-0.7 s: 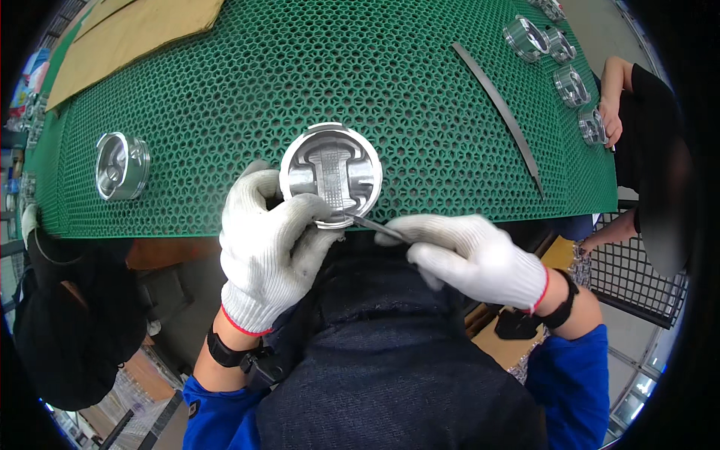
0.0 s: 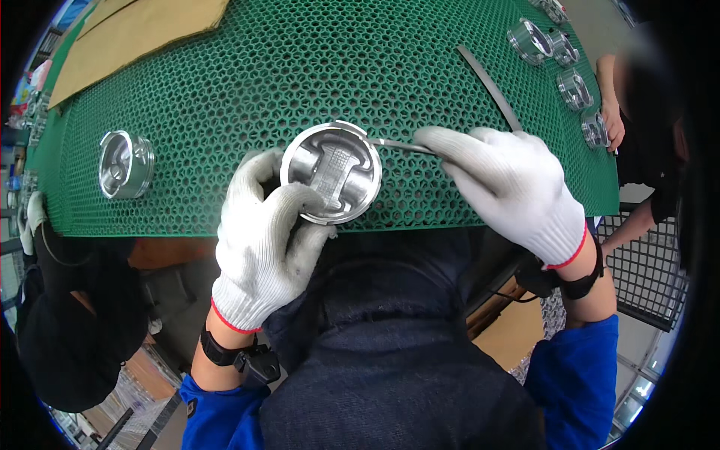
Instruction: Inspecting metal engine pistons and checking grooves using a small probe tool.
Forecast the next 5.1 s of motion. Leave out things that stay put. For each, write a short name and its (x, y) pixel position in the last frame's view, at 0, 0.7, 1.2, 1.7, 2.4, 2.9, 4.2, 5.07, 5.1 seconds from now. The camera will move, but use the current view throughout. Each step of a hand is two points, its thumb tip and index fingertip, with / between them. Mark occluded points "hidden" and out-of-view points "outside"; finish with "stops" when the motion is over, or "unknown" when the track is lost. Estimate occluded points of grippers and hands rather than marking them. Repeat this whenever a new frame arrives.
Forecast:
small metal probe tool: (402, 145) (313, 318) (531, 36) (495, 63) (383, 155) (403, 198) (413, 180) (396, 175) (396, 177)
silver engine piston: (331, 173) (317, 165) (155, 138) stops
silver engine piston: (529, 42) (529, 42) (527, 39) (343, 127) (318, 184) (320, 180) (346, 167) (98, 136) (94, 144)
left hand: (326, 224)/(317, 196) (305, 210)/(298, 196) (154, 175)/(134, 154) (313, 223)/(290, 176) (321, 233)/(307, 210) (330, 234)/(310, 208) (340, 223)/(329, 199) (116, 159)/(95, 136) (95, 174)/(71, 153)
right hand: (456, 163)/(432, 141) (375, 322)/(332, 307) (525, 55)/(526, 39) (367, 162)/(368, 146) (433, 172)/(404, 147) (443, 212)/(412, 188) (454, 201)/(432, 178) (424, 199)/(395, 173) (410, 199)/(377, 171)

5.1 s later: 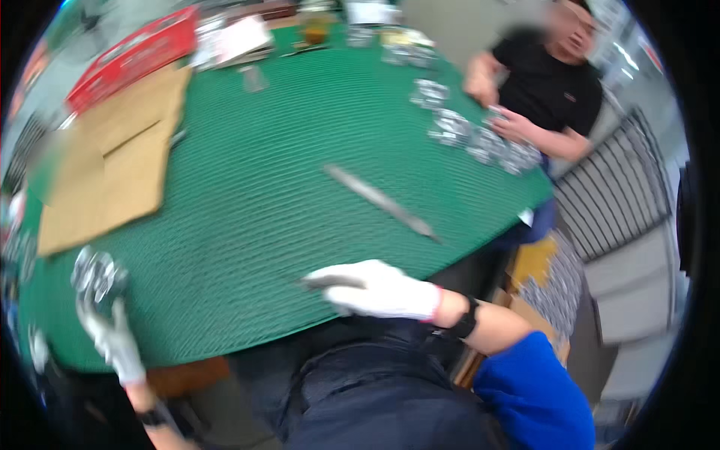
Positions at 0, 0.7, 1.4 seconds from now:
small metal probe tool: (318, 282) (297, 277) (277, 271)
silver engine piston: (106, 278) (126, 256) (126, 256)
silver engine piston: (450, 127) (468, 129) (264, 273)
silver engine piston: (486, 145) (502, 146) (270, 219)
left hand: (109, 301)/(88, 282) (232, 302)/(223, 279) (268, 312)/(240, 272)
right hand: (329, 295)/(307, 281) (469, 142)/(469, 135) (303, 275)/(279, 256)

